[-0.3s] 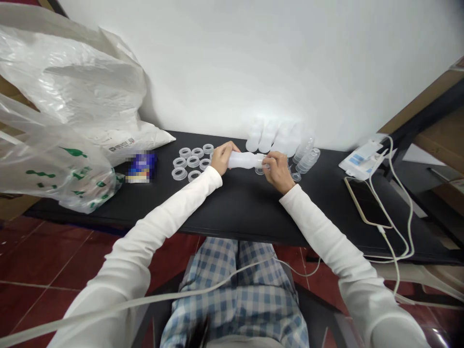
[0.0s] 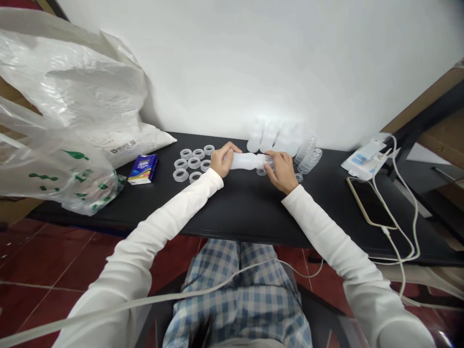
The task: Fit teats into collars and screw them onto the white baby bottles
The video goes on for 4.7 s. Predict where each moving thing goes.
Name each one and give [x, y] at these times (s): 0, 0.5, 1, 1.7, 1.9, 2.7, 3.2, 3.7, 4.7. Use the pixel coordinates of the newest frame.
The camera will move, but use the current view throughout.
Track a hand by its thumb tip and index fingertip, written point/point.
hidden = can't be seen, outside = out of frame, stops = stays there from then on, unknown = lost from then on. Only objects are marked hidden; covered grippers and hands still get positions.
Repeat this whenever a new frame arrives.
white baby bottle: [243, 161] [223, 137] [238, 140] [255, 144] stops
clear bottle cap: [268, 161] [285, 160] [288, 156] [285, 156] [282, 155] [271, 160] [270, 165] [263, 163] [254, 170]
translucent screw collar: [261, 161] [279, 158] [283, 151] [280, 151] [275, 152] [265, 159] [261, 166] [254, 161] [246, 169]
left hand: [232, 147]/[239, 154] [209, 127]/[224, 136] unknown
right hand: [260, 166]/[263, 154] [275, 158]/[282, 154] [276, 154]/[290, 150] [273, 155]/[285, 149] [269, 157]/[280, 148] [260, 163]/[268, 153] [260, 160]/[271, 168] [252, 166]/[258, 165] [256, 175]/[255, 179]

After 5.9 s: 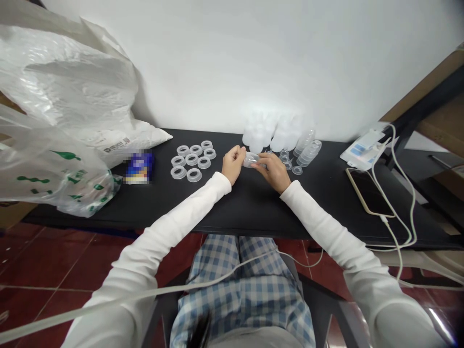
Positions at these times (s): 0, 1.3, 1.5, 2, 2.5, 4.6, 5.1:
clear bottle cap: [253, 159] [314, 138] [316, 144] stops
translucent screw collar: [246, 159] [241, 158] [247, 160] [254, 162] [248, 167] [218, 160] [218, 160]
left hand: [248, 145]/[237, 160] [241, 144]/[236, 156] [250, 145]/[246, 159] [260, 156]/[258, 156] [250, 152]/[252, 164] unknown
right hand: [252, 167]/[253, 165] [287, 147]/[285, 140] [256, 167]/[253, 160] [257, 165]/[255, 160] [252, 169]/[251, 170] [284, 176]/[280, 184] [280, 183]/[278, 189]

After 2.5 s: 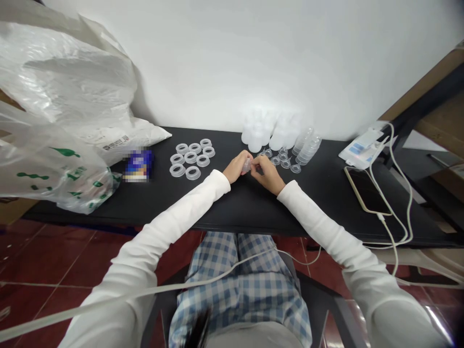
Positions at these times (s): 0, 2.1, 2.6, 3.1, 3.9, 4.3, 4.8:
translucent screw collar: [246, 165] [217, 158] [217, 158] [217, 158] [233, 156] [240, 155] [245, 156]
right hand: [251, 167]/[249, 169] [283, 175]/[279, 182] [279, 181]/[277, 187] [260, 177]/[257, 181] [257, 163]/[253, 165] [253, 161]/[247, 164] [255, 160]/[251, 159]

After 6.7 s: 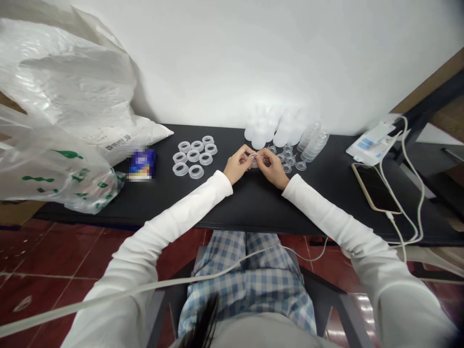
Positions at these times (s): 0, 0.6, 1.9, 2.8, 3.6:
left hand: [257, 157]/[254, 157] [257, 160]/[245, 152] stops
right hand: [254, 156]/[255, 160] [253, 159]/[249, 154] stops

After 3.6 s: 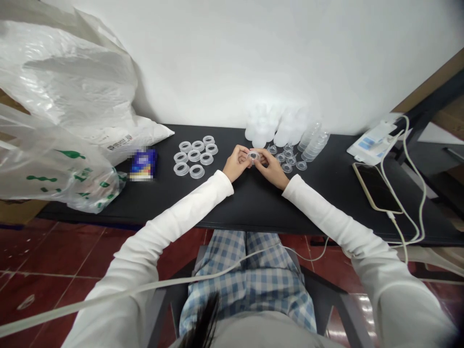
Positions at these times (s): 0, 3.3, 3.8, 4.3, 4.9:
translucent screw collar: [254, 156] [253, 159] [253, 159] [253, 158] [279, 150]
clear silicone teat: [254, 155] [253, 154] [253, 154] [254, 154] [282, 148]

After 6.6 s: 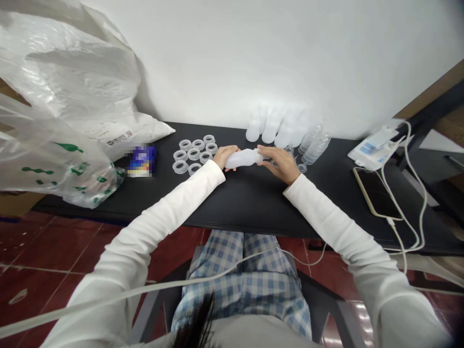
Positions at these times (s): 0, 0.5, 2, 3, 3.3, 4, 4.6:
white baby bottle: [243, 159] [244, 157] [244, 147] [246, 164] [249, 160] [248, 161] [214, 119]
clear bottle cap: [323, 140] [323, 140] [304, 138] [273, 163] [271, 160] [273, 160] [218, 94]
translucent screw collar: [259, 157] [260, 157] [261, 146] [263, 163] [265, 160] [265, 160] [217, 104]
clear silicone teat: [265, 158] [266, 158] [268, 145] [270, 163] [270, 162] [271, 160] hidden
left hand: [241, 142]/[243, 155] [239, 146]/[242, 151] [245, 157]/[243, 138] [251, 154]/[248, 162] [253, 168]/[250, 152] [250, 171]/[249, 154] [222, 127]/[211, 112]
right hand: [259, 163]/[256, 152] [257, 164]/[257, 148] [307, 130]/[303, 128] [260, 162]/[265, 158] [268, 147]/[268, 160] [268, 155]/[269, 155] [259, 160]/[258, 162]

